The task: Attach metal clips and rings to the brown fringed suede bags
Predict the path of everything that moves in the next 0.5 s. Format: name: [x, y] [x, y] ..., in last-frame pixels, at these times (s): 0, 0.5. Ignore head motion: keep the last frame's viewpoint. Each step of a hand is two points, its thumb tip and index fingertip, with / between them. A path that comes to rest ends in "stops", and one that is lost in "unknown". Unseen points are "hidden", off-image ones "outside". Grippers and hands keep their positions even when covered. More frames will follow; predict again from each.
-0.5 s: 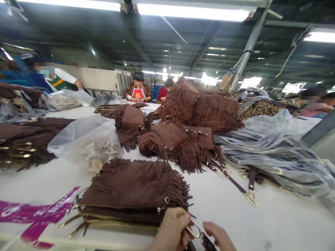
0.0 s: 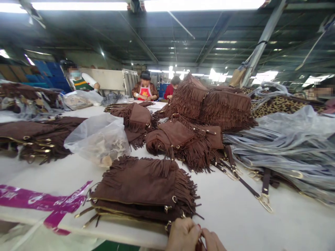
brown strap with gold clips: [200, 244] [196, 217]
left hand: [198, 225]/[197, 241] [177, 201]/[178, 195]

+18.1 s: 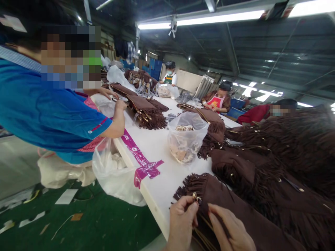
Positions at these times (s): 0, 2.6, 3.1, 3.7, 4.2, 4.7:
brown strap with gold clips: hidden hidden hidden [183, 222] [187, 210] [189, 210]

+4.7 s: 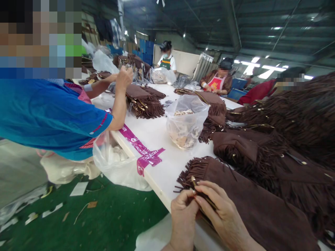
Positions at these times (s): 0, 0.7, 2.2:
brown strap with gold clips: [193, 192] [194, 194] [201, 201]
left hand: [202, 196]/[201, 197] [198, 197]/[202, 201] [206, 205]/[204, 199]
right hand: [202, 197]/[197, 189] [200, 197]/[196, 201] [205, 208]/[202, 211]

